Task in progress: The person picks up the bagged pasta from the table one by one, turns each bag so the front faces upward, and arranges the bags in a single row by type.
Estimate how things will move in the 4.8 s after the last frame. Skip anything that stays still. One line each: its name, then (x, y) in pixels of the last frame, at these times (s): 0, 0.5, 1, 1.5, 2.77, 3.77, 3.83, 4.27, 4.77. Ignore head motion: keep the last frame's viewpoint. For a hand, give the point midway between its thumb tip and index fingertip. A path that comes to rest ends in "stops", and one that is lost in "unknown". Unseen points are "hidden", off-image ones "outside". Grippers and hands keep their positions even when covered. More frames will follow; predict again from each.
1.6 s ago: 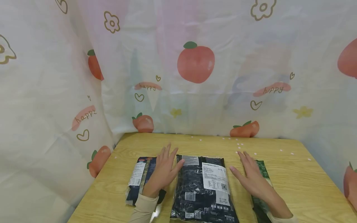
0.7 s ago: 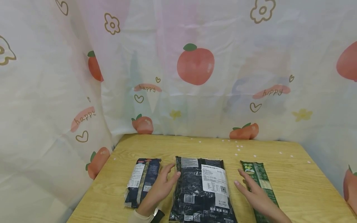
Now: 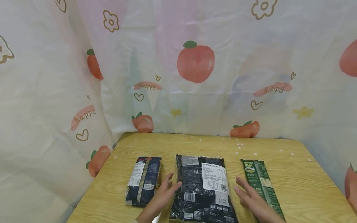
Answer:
left hand: (182, 175) (183, 180) (185, 182) (184, 182) (189, 187) (190, 184) (189, 185) (188, 186) (180, 179)

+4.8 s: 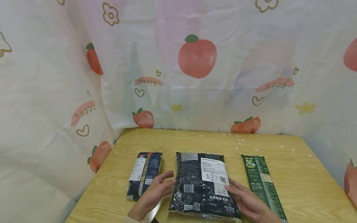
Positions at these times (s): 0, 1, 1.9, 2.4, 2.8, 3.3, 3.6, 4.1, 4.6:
large black bag of penne pasta: (204, 185) (207, 185) (220, 185) (227, 184) (232, 183) (233, 180) (231, 178) (222, 174) (213, 172)
left hand: (181, 175) (188, 177) (199, 179) (206, 180) (213, 181) (215, 178) (214, 178) (211, 178) (208, 179)

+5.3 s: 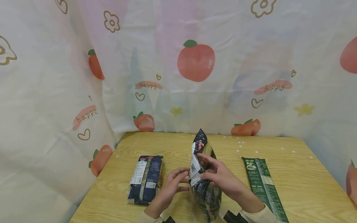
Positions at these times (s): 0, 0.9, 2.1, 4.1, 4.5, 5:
large black bag of penne pasta: (205, 173) (193, 179) (190, 182) (197, 187) (197, 185) (199, 181)
left hand: (195, 170) (188, 171) (185, 179) (185, 182) (183, 179) (184, 177)
right hand: (204, 162) (200, 168) (225, 178) (226, 180) (227, 177) (228, 173)

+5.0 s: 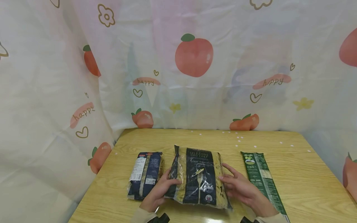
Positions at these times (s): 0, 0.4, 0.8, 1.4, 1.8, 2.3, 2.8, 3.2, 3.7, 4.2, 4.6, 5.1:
large black bag of penne pasta: (198, 177) (199, 174) (201, 170) (202, 165) stops
left hand: (183, 173) (184, 170) (185, 166) (187, 162) (188, 160) (189, 160) (188, 162) (187, 160) (184, 156) (187, 153) (198, 156) (214, 166)
right hand: (227, 168) (228, 165) (229, 162) (229, 158) (230, 156) (229, 156) (229, 157) (233, 154) (238, 154) (246, 156) (253, 160) (264, 166)

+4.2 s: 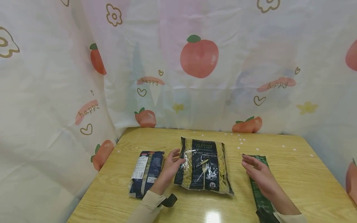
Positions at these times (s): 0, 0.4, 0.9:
left hand: (189, 153) (200, 157) (216, 167)
right hand: (248, 158) (255, 163) (266, 169)

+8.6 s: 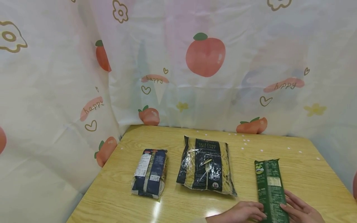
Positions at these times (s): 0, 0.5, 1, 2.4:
long green spaghetti packet: (271, 193) (273, 191) (270, 190) (261, 186)

